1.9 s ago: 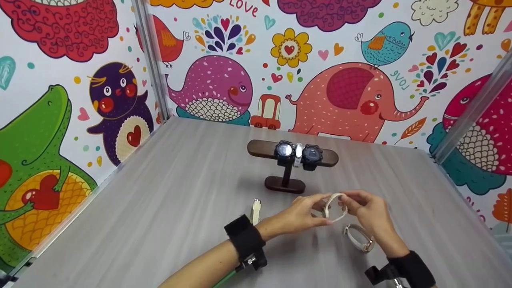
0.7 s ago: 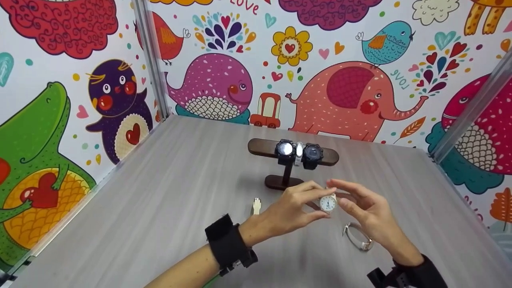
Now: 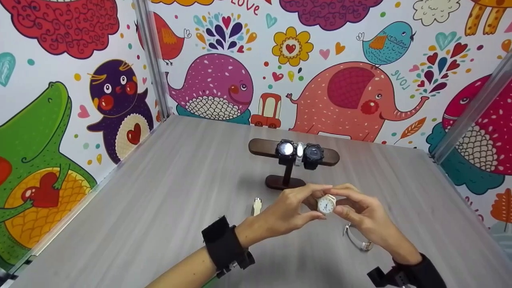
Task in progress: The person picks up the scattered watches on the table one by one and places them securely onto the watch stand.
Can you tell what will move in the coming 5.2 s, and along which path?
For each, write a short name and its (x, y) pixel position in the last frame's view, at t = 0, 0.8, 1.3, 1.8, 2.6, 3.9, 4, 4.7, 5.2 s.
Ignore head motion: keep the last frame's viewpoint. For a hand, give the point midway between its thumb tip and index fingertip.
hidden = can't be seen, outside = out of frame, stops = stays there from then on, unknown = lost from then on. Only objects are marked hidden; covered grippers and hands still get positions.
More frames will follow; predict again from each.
cream watch with white dial: (326, 205) (323, 205) (318, 207) (317, 209) (315, 205) (347, 163) (346, 161) (335, 156) (331, 156)
left hand: (328, 208) (319, 201) (319, 198) (318, 196) (312, 194) (262, 151) stops
right hand: (330, 205) (327, 213) (322, 217) (318, 213) (314, 210) (347, 166) (346, 163) (333, 160) (328, 160)

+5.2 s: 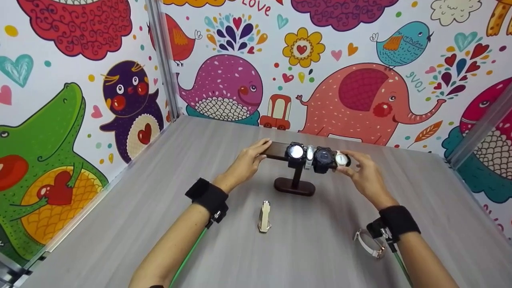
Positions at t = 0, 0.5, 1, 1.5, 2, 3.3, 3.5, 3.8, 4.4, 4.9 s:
white watch with thin strap: (370, 243) (370, 243) (370, 243) (370, 243) (370, 243) (360, 238) (357, 235) (352, 219) (337, 213) (327, 212)
left hand: (269, 151) (268, 151) (274, 162) (323, 189) (363, 233) (342, 241) (342, 236) (342, 223) (336, 220) (328, 216)
right hand: (339, 164) (337, 164) (359, 182) (379, 216) (383, 242) (364, 249) (360, 244) (355, 229) (339, 210) (329, 208)

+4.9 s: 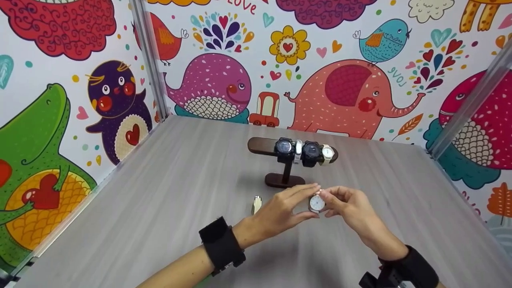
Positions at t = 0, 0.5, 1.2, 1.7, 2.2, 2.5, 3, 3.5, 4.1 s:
white watch with thin strap: (317, 202) (309, 202) (267, 180) (239, 154) (247, 142) (251, 142) (253, 142) (259, 143) (266, 144)
left hand: (318, 206) (310, 205) (269, 184) (240, 158) (248, 145) (253, 145) (254, 146) (261, 146) (268, 148)
right hand: (319, 199) (311, 199) (331, 170) (340, 158) (333, 160) stops

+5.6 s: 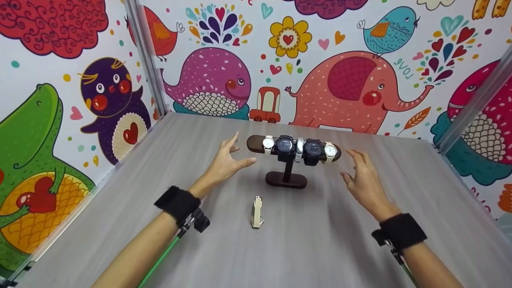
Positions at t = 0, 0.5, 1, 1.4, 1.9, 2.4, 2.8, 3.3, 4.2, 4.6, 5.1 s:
beige watch with cream dial: (257, 212) (257, 212) (257, 212) (259, 212) (258, 212) (257, 210) (262, 209) (269, 210) (278, 204) stops
left hand: (246, 149) (263, 189) (268, 208) (264, 215) (259, 218) (261, 213) (266, 212) (273, 205) (280, 208) stops
right hand: (343, 166) (317, 196) (281, 211) (268, 220) (263, 224) (264, 221) (264, 223) (271, 217) (280, 205) stops

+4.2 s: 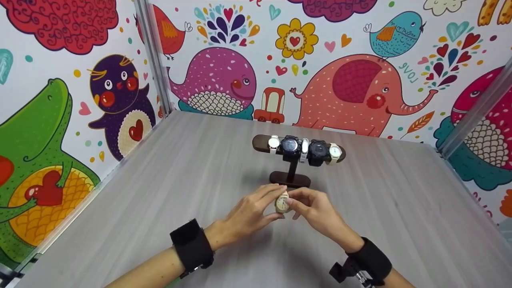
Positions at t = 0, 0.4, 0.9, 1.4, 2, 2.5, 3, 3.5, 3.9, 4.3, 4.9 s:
beige watch with cream dial: (282, 203) (284, 206) (281, 205) (273, 200) (264, 190) (254, 175) (245, 158) (245, 145) (248, 138) (254, 140) (258, 140)
left hand: (284, 206) (286, 208) (284, 208) (275, 203) (266, 193) (256, 179) (247, 162) (248, 149) (251, 142) (256, 143) (261, 143)
right hand: (284, 204) (284, 207) (285, 204) (296, 203) (310, 196) (327, 188) (346, 175) (344, 169) stops

